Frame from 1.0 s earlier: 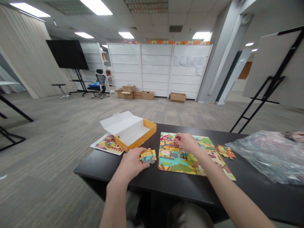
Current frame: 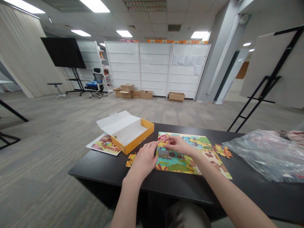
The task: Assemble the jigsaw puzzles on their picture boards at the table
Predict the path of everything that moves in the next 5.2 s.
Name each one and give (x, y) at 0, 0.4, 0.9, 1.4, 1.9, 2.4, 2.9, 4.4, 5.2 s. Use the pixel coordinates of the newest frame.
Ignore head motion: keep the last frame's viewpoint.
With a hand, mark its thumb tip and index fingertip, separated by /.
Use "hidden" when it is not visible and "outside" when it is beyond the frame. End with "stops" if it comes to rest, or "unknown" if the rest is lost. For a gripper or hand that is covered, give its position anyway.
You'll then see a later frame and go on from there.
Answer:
gray and blue hippo puzzle piece: (162, 149) (166, 147) (165, 148) (167, 147) (163, 151) (165, 153) (166, 153) stops
orange and red corner puzzle piece: hidden hidden hidden hidden hidden hidden (140, 155) (141, 155) (154, 154)
left hand: (156, 156)/(161, 143) (156, 158)/(159, 151) (163, 157)/(162, 150) (167, 157)/(163, 145) (165, 170)/(161, 152) (164, 169)/(165, 156) (169, 171)/(165, 157) (145, 157)/(144, 149) (151, 159)/(158, 146)
right hand: (163, 147)/(164, 143) (168, 143)/(169, 141) (168, 145)/(168, 142) (168, 143)/(169, 142) (165, 146)/(165, 144) (166, 148)/(165, 146) (168, 143)/(167, 144) (164, 148)/(161, 148) (158, 149)/(156, 148)

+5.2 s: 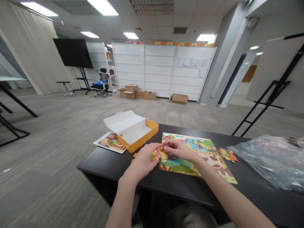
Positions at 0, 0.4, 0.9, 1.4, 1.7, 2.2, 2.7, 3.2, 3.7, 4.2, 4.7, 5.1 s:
orange and red corner puzzle piece: (159, 153) (172, 140) (218, 150) (213, 164) (204, 165) (209, 169) (216, 168) (225, 172) stops
yellow puzzle piece with green grass: (153, 156) (153, 156) (153, 156) (153, 156) (153, 156) (153, 156) (153, 156) (154, 156) (169, 150) (194, 155) (202, 164) (203, 167)
left hand: (156, 158)/(163, 146) (162, 154)/(167, 141) (190, 175)/(187, 162) (193, 177)/(188, 162) (193, 177)/(189, 160) (193, 177)/(189, 161) (151, 152)/(155, 147) (149, 160)/(153, 151) (161, 155)/(168, 142) (177, 159)/(187, 149) (193, 177)/(193, 166) (194, 175)/(196, 168)
right hand: (164, 149)/(161, 148) (176, 141)/(172, 135) (218, 147)/(219, 147) (210, 162)/(213, 159) (203, 163)/(205, 160) (208, 168)/(211, 165) (214, 166)/(217, 165) (220, 169)/(221, 167) (204, 149)/(205, 153) (190, 154)/(188, 150) (199, 165)/(198, 158) (201, 167)/(205, 163)

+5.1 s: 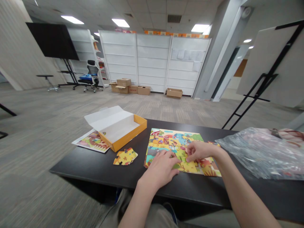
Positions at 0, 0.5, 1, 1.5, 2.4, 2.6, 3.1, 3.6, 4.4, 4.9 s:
yellow puzzle piece with dark animal pattern: (129, 155) (129, 155) (129, 155) (129, 154) (170, 152) (170, 149) (188, 143) (185, 144) (181, 135) (182, 135)
left hand: (179, 172)/(182, 164) (180, 170)/(182, 164) (178, 172)/(181, 167) (132, 157)/(133, 147) (162, 165)/(173, 148) (160, 160)/(169, 145) (166, 169)/(165, 159) (165, 171)/(164, 162) (133, 157)/(136, 150) (126, 164)/(126, 147)
right hand: (187, 163)/(192, 158) (188, 163)/(193, 159) (185, 164)/(191, 158) (179, 151)/(187, 151) (168, 156)/(166, 154) (169, 153)/(168, 149) (185, 142)/(188, 142) (183, 141)/(187, 145) (182, 130)/(183, 133) (183, 130)/(184, 132)

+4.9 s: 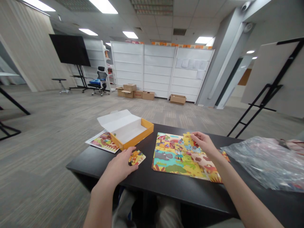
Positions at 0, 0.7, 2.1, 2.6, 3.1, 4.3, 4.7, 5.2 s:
yellow puzzle piece with dark animal pattern: (189, 140) (217, 144) hidden (217, 153) stops
orange and yellow animal puzzle piece: (129, 160) (129, 160) (155, 146) (167, 141) (172, 142) (171, 143) (173, 144) (172, 145)
left hand: (135, 165)/(135, 149) (134, 160)/(136, 154) (155, 147)/(154, 145) (160, 154)/(163, 151) (169, 166)/(167, 157) (166, 163)/(166, 154) stops
right hand: (190, 134)/(190, 137) (219, 139)/(219, 140) (186, 142)/(186, 145) (170, 138)/(172, 138) (173, 143)/(168, 140) (170, 145)/(167, 141) (170, 145)/(169, 143) (171, 145)/(169, 143)

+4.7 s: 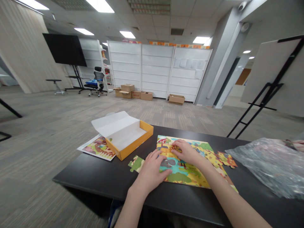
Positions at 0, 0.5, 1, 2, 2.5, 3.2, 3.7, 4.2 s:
green tree corner puzzle piece: (136, 164) (136, 164) (137, 163) (157, 155) (174, 143) (162, 138) (163, 140) (163, 140)
left hand: (169, 171)/(168, 161) (170, 170)/(169, 160) (137, 166)/(135, 158) (153, 153)/(147, 156) (172, 173)/(168, 163) (174, 176)/(168, 166) (174, 175)/(169, 165) (174, 176)/(171, 163)
right hand: (172, 150)/(170, 147) (172, 150)/(171, 147) (173, 149)/(171, 148) (167, 152)/(164, 152) (175, 142)/(176, 139) (164, 138)/(162, 135) (164, 140)/(163, 137) (167, 135)/(165, 135)

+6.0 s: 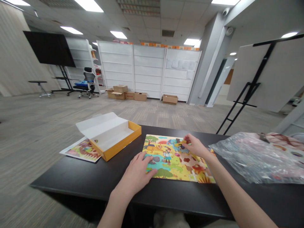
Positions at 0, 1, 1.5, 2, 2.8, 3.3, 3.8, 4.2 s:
orange and red corner puzzle piece: (203, 175) (203, 175) (203, 175) (203, 175) (203, 175) (203, 175) (203, 176) (190, 162)
yellow puzzle piece with dark animal pattern: (182, 146) (168, 154) (166, 153) (167, 152) (169, 151) (169, 151) (169, 151) hidden
left hand: (155, 169)/(154, 159) (166, 174)/(165, 163) (166, 174)/(166, 160) (167, 173)/(168, 162) (166, 171)/(168, 162) (181, 170)/(179, 166) (204, 183)/(200, 170) (187, 166)/(185, 156)
right hand: (182, 144)/(184, 141) (167, 150)/(169, 149) (167, 152)/(167, 151) (170, 156)/(171, 157) (198, 153)/(195, 147) (199, 157)/(199, 152) (205, 163)/(201, 153) (204, 148)/(207, 148)

